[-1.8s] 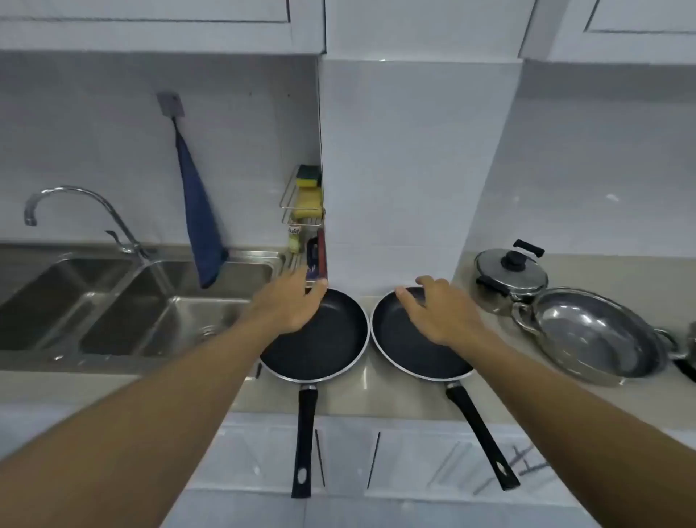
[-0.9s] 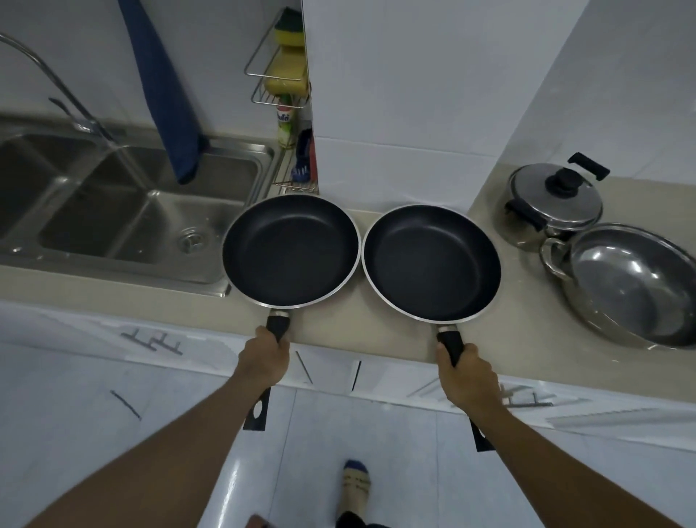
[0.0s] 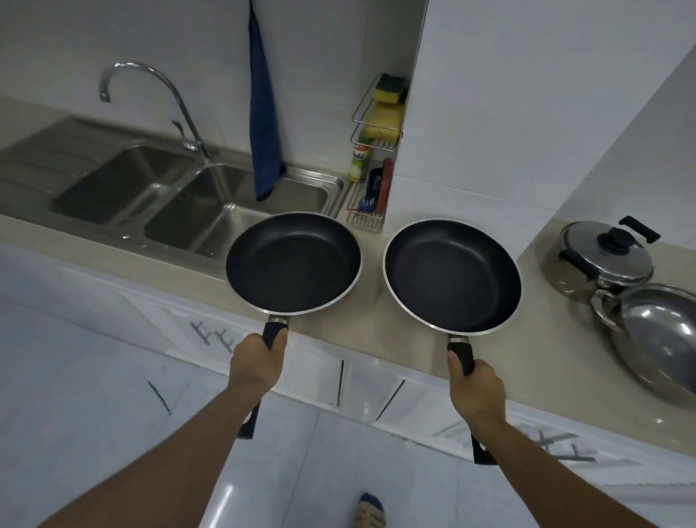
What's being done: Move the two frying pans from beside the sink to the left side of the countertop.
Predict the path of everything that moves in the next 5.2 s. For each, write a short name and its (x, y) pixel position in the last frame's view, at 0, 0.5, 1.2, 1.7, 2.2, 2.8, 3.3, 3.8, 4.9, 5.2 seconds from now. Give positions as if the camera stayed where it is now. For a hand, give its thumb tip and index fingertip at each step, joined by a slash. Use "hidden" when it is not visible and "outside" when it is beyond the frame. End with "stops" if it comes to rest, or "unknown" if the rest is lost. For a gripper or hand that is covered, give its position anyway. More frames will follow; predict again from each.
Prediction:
black frying pan: (294, 263) (97, 264) outside outside outside outside outside outside outside outside
black frying pan: (452, 277) (310, 248) (140, 198) (65, 172) outside outside outside outside outside outside
left hand: (283, 328)/(271, 356) (104, 341)/(93, 377) outside outside outside outside outside outside outside outside
right hand: (453, 354)/(459, 376) (317, 326)/(329, 351) (162, 260)/(177, 280) (90, 220)/(109, 237) outside/(11, 223) outside outside outside outside outside

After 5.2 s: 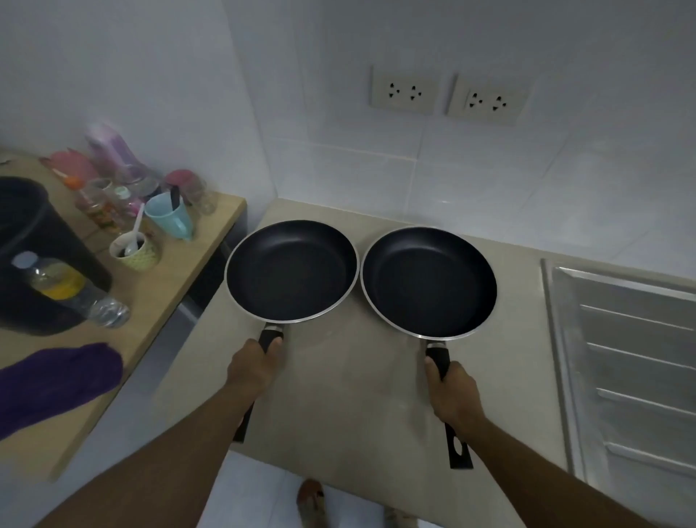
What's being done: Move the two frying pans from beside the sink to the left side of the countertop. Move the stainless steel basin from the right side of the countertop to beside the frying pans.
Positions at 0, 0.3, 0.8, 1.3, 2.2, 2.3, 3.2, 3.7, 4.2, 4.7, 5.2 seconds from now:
black frying pan: (291, 271) (280, 258) (276, 237) (275, 230) (270, 228) (270, 228) hidden hidden hidden hidden hidden
black frying pan: (428, 283) (414, 275) (403, 266) (401, 258) (397, 259) (397, 259) (397, 259) hidden hidden hidden hidden
left hand: (277, 338)/(261, 355) (258, 323)/(242, 333) (252, 294)/(238, 304) (254, 288)/(238, 296) (275, 273)/(267, 275) (313, 274)/(308, 268) outside outside unknown
right hand: (426, 358)/(436, 379) (395, 347)/(404, 368) (372, 330)/(383, 350) (371, 320)/(382, 339) (385, 314)/(412, 322) (397, 311)/(426, 315) outside unknown

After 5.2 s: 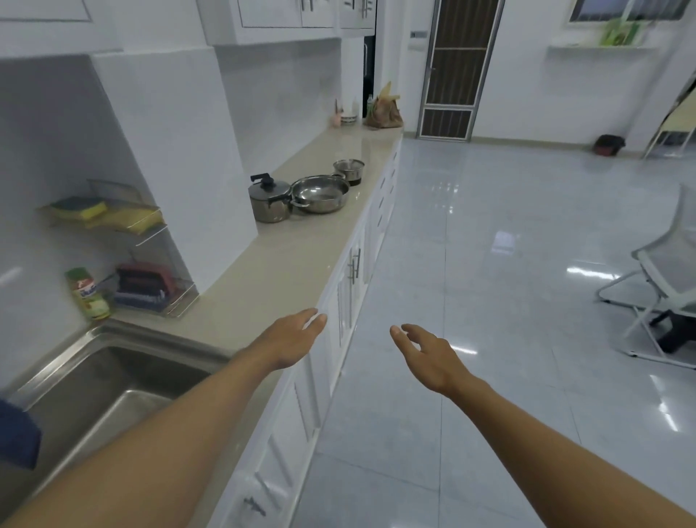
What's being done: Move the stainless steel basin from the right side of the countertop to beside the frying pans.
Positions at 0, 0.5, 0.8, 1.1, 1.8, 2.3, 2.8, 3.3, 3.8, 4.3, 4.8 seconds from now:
stainless steel basin with two handles: (320, 194) (320, 194) (320, 194) (320, 194) (320, 194) (320, 194) (323, 194) (329, 196) (334, 204) (331, 232) (314, 278)
left hand: (324, 313)/(316, 308) (334, 234)/(329, 244) (347, 207)/(338, 211) (348, 190)/(339, 195) (323, 175)/(316, 180) (311, 182)/(309, 189) (312, 198)/(299, 191) (311, 197)/(302, 196) (315, 208)/(305, 209) (319, 238)/(309, 245) (318, 296)/(308, 307)
right hand: (394, 329)/(402, 325) (387, 242)/(393, 247) (391, 210)/(394, 218) (390, 189)/(390, 201) (363, 168)/(366, 176) (335, 165)/(336, 169) (329, 179)/(326, 175) (333, 177)/(328, 177) (335, 180)/(328, 180) (325, 202)/(313, 201) (292, 239)/(277, 240)

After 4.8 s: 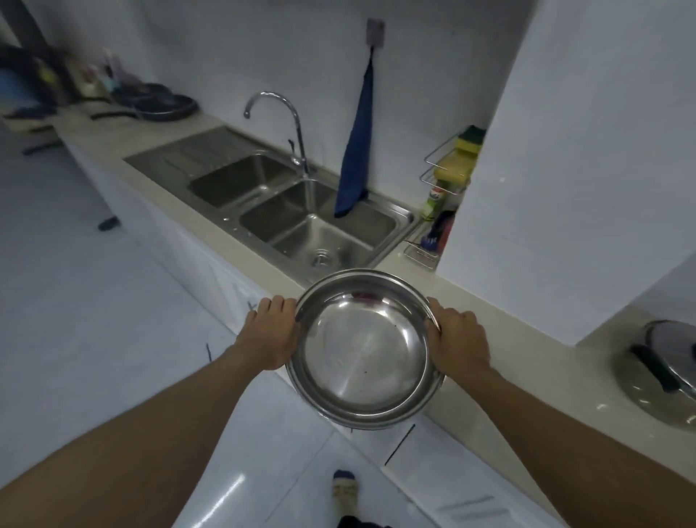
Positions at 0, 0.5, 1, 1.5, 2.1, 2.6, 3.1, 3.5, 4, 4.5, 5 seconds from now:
stainless steel basin with two handles: (364, 347) (259, 276) (167, 251) (115, 221) (101, 179) (93, 155) (117, 139) (140, 133) (164, 131) (171, 137) (169, 134)
left hand: (300, 321)/(294, 310) (191, 261)/(184, 258) (87, 237)/(84, 238) (33, 203)/(32, 204) (35, 163)/(32, 158) (38, 131)/(38, 127) (73, 115)/(75, 109) (103, 110)/(107, 103) (138, 103)/(141, 103) (148, 110)/(151, 111) (143, 111)/(150, 104)
right hand: (429, 319)/(429, 300) (305, 237)/(302, 226) (206, 209)/(206, 200) (150, 183)/(153, 182) (128, 146)/(131, 146) (117, 128)/(121, 128) (135, 117)/(142, 116) (156, 112)/(164, 111) (175, 113)/(183, 114) (178, 117)/(187, 119) (168, 117)/(184, 117)

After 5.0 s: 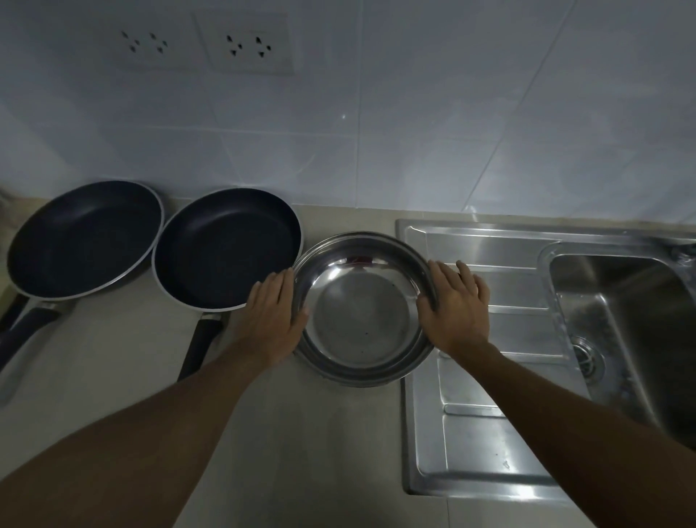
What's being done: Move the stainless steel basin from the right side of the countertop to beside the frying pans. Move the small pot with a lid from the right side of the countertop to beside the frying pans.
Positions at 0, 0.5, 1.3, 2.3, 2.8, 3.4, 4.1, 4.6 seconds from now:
stainless steel basin with two handles: (363, 308) (364, 265) (363, 244) (352, 229) (352, 229) hidden hidden hidden
left hand: (304, 305)/(287, 270) (309, 251)/(300, 226) (306, 230)/(300, 205) (475, 272)/(452, 265) outside outside outside outside
right hand: (419, 293)/(430, 267) (431, 251)/(426, 233) (421, 236)/(429, 203) (573, 303)/(588, 286) outside outside unknown

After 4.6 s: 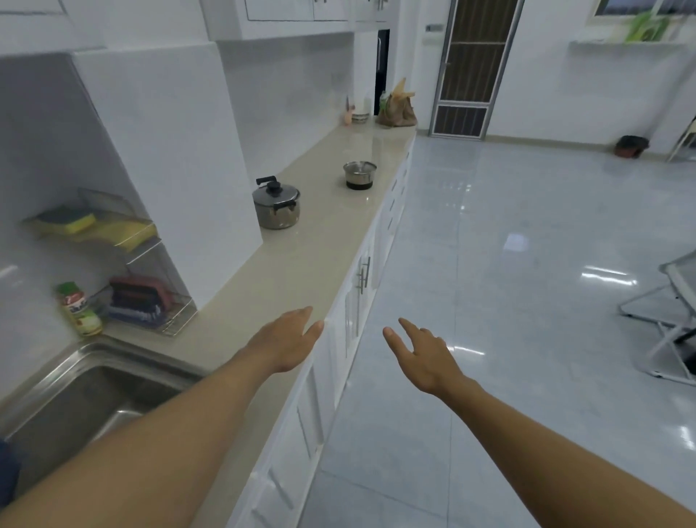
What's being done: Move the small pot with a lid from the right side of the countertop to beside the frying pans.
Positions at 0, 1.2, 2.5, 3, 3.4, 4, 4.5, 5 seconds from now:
small steel pot with lid and black handles: (276, 204) (276, 204) (277, 198) (289, 209) (289, 210) (297, 226) (313, 273) (293, 350)
left hand: (320, 321)/(308, 304) (337, 192)/(327, 192) (284, 200)/(266, 200) (281, 209)/(269, 201) (279, 206)/(267, 208) (299, 231)/(291, 232) (328, 287)/(314, 289) (314, 374)/(300, 382)
right hand: (389, 330)/(401, 319) (379, 185)/(382, 191) (305, 170)/(302, 174) (289, 182)/(282, 180) (288, 184)/(281, 182) (296, 197)/(286, 196) (298, 236)/(287, 237) (258, 308)/(249, 310)

